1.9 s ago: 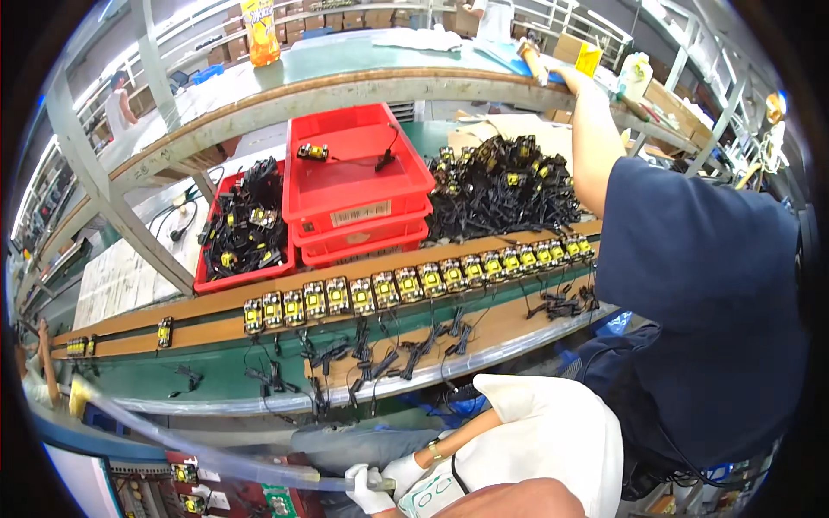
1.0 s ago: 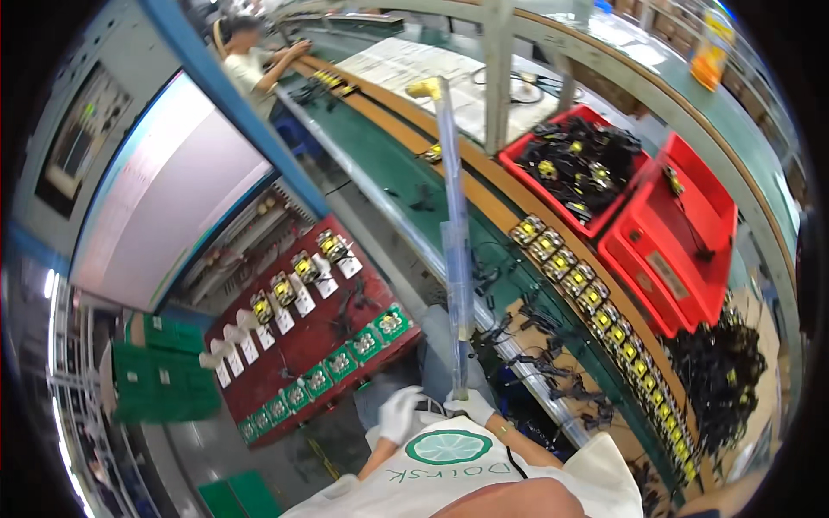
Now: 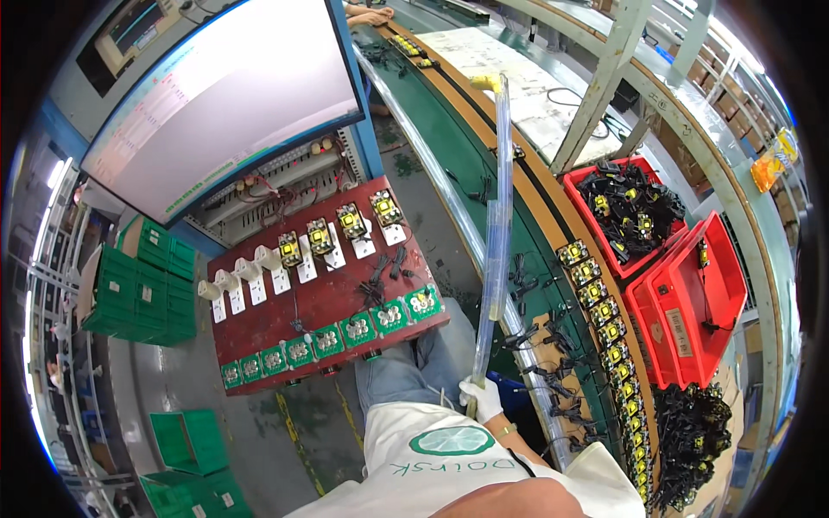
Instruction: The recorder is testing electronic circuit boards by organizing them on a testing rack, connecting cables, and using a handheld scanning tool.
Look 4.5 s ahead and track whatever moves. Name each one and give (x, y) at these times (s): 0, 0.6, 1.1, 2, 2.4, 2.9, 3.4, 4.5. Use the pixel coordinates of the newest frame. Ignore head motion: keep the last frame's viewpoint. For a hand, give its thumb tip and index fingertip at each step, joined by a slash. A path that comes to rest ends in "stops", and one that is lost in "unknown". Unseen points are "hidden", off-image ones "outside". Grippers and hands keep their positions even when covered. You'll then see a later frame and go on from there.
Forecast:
long translucent rod with yellow hook: (499, 233) (447, 107) (411, 52) (528, 184) (575, 217) (762, 298) (760, 224) (743, 166)
left hand: (360, 449)/(365, 456) (370, 377)/(347, 378) (376, 381)/(355, 386) (365, 372)/(344, 372) (364, 371)/(344, 371) (368, 369)/(348, 369) (362, 373)/(346, 372) (521, 165)/(514, 156)
right hand: (462, 384)/(465, 384) (421, 226)/(442, 204) (433, 90)/(435, 87) (607, 314)/(600, 267) (632, 379)/(642, 335) (675, 454)/(702, 447) (769, 392)/(786, 378) (545, 194)/(581, 201)

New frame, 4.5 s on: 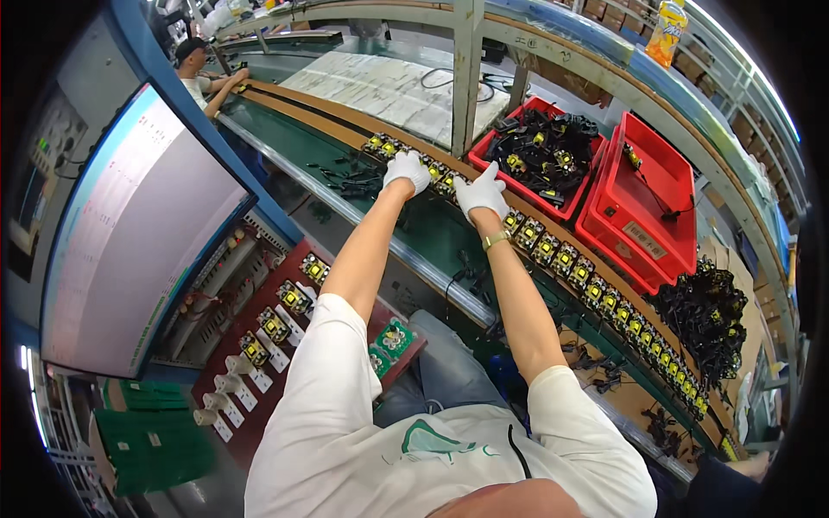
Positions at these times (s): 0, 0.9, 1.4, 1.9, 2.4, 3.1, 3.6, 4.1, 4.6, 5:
yellow and black circuit board with cable: (392, 152) (409, 157) (389, 67) (414, 51) (417, 66) (242, 140) (144, 465) (195, 416) (208, 406) (211, 409)
yellow and black circuit board with cable: (412, 158) (432, 169) (365, 89) (389, 74) (386, 89) (245, 188) (155, 504) (187, 435) (198, 423) (192, 436)
yellow and black circuit board with cable: (440, 176) (454, 181) (462, 160) (447, 198) (419, 246) (442, 214) (458, 192) (499, 260) (394, 419) (251, 360)
yellow and black circuit board with cable: (457, 185) (470, 184) (476, 150) (456, 188) hidden hidden hidden (506, 264) (402, 423) (257, 378)
left hand: (423, 165)/(413, 159) (448, 184)/(437, 179) (398, 88)/(391, 82) (412, 66)/(419, 60) (408, 82)/(415, 77) (237, 163)/(253, 134) (147, 477)/(139, 442) (190, 419)/(195, 418) (206, 407)/(209, 408) (199, 418)/(202, 421)
right hand: (458, 181)/(495, 169) (454, 186)/(472, 179) (469, 147)/(482, 138) (445, 191)/(448, 170) (408, 241)/(401, 210) (436, 197)/(435, 170) (451, 189)/(447, 168) (489, 256)/(437, 220) (382, 433)/(346, 389) (227, 362)/(222, 368)

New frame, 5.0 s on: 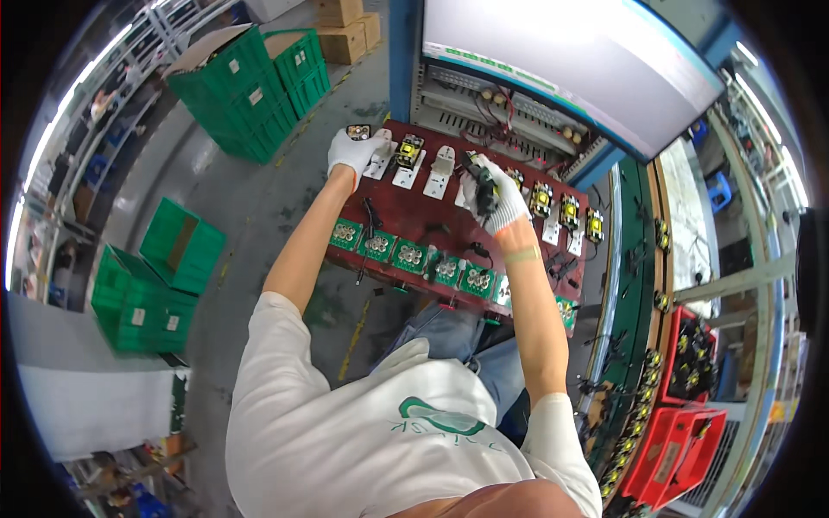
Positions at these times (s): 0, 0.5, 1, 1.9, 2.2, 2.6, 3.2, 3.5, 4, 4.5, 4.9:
yellow and black circuit board with cable: (359, 133) hidden hidden (376, 143) stops
yellow and black circuit board with cable: (481, 181) (461, 161) (468, 168) (454, 152) (451, 154) (447, 158) stops
yellow and black circuit board with cable: (488, 197) (466, 172) (477, 181) (499, 164) (489, 164) (477, 172) stops
left hand: (377, 135)/(370, 140) (380, 112)/(379, 123) (396, 123)/(388, 132) (453, 148)/(457, 144) (447, 153)/(451, 148) (440, 153)/(442, 141) (449, 167)/(454, 153) (461, 148)/(469, 128) (445, 183)/(443, 170) (410, 239)/(410, 229) (398, 289)/(397, 275)
right hand: (486, 160)/(471, 155) (463, 140)/(454, 142) (469, 149)/(463, 154) (493, 138)/(493, 144) (483, 144)/(489, 152) (472, 148)/(482, 156) (488, 134)/(494, 140) (506, 257)/(501, 243) (453, 316)/(450, 301) (437, 299)/(424, 301) (444, 276)/(426, 294)

